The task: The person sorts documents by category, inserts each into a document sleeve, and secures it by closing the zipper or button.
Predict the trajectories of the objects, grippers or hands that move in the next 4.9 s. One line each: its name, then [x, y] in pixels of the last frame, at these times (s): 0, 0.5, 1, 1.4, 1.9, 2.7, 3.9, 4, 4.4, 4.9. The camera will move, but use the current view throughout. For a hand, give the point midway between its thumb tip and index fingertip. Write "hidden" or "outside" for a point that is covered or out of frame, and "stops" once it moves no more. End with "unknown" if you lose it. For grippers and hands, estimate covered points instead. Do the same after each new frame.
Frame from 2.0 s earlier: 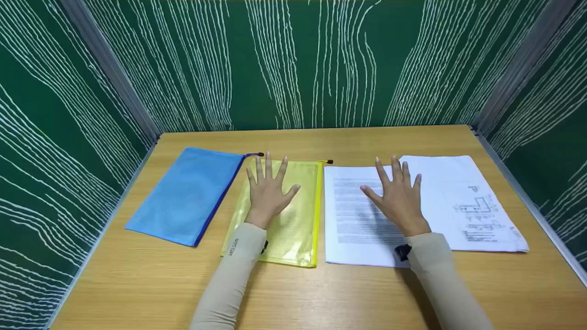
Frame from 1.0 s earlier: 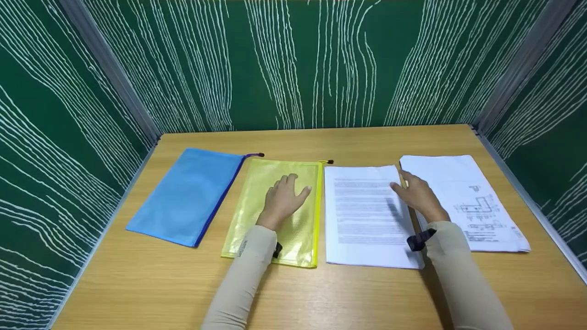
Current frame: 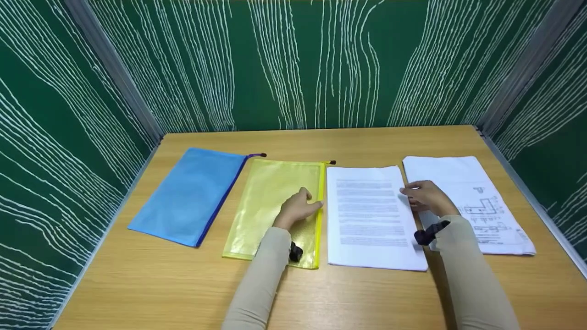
white printed text document: [371, 216] [371, 216] [371, 216] [371, 216] [371, 216] [371, 217] [372, 214] [371, 214] [372, 205] [374, 205]

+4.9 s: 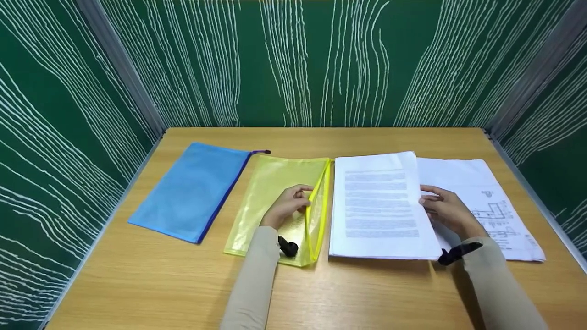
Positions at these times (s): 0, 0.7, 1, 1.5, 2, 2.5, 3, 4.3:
white printed text document: [381, 205] [377, 209] [374, 209] [368, 212] [365, 212] [365, 207] [364, 205] [349, 208]
right hand: [429, 191] [425, 195] [423, 196] [418, 198] [415, 196] [415, 188] [414, 185] [399, 191]

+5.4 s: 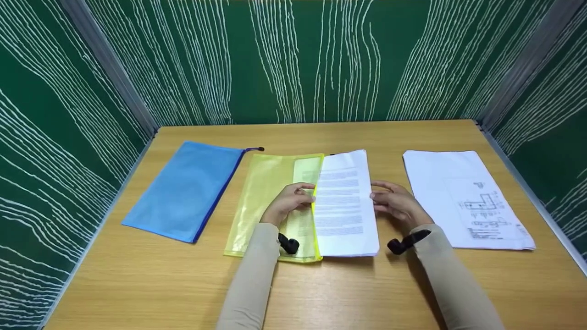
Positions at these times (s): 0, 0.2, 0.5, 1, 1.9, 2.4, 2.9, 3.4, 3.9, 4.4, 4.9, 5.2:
white printed text document: [332, 204] [331, 204] [330, 204] [324, 204] [318, 204] [316, 205] [313, 204] [307, 205] [303, 205] [298, 206] [293, 206] [292, 206]
right hand: [383, 187] [382, 187] [381, 188] [376, 188] [368, 189] [366, 189] [363, 189] [358, 189] [354, 189] [350, 188] [345, 188] [343, 188]

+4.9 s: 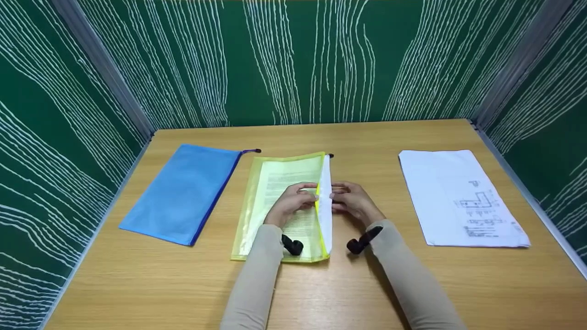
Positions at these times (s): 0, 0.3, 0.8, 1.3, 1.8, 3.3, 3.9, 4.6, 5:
left hand: [330, 190] [331, 189] [332, 190] [332, 190] [333, 191] [331, 174] stops
right hand: [342, 188] [340, 188] [335, 189] [334, 189] [337, 189] [352, 163] [346, 153] [343, 158] [348, 160]

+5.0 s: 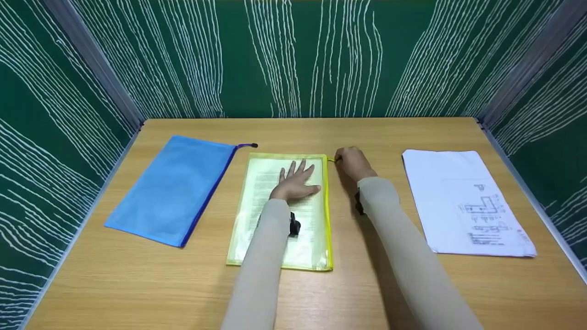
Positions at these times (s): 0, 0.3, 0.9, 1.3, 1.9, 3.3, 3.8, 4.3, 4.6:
right hand: [349, 158] [351, 158] [356, 167] [355, 170] [355, 174] [358, 183] [360, 187] [361, 190] [363, 194]

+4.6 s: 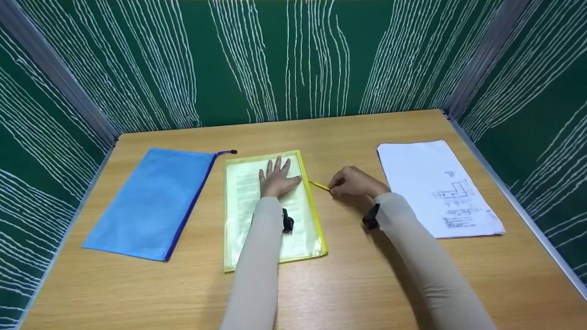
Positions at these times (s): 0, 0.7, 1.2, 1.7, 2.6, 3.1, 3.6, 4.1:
right hand: [342, 189] [347, 197] [351, 205] [354, 212] [363, 221] [368, 229] [375, 236] [378, 237]

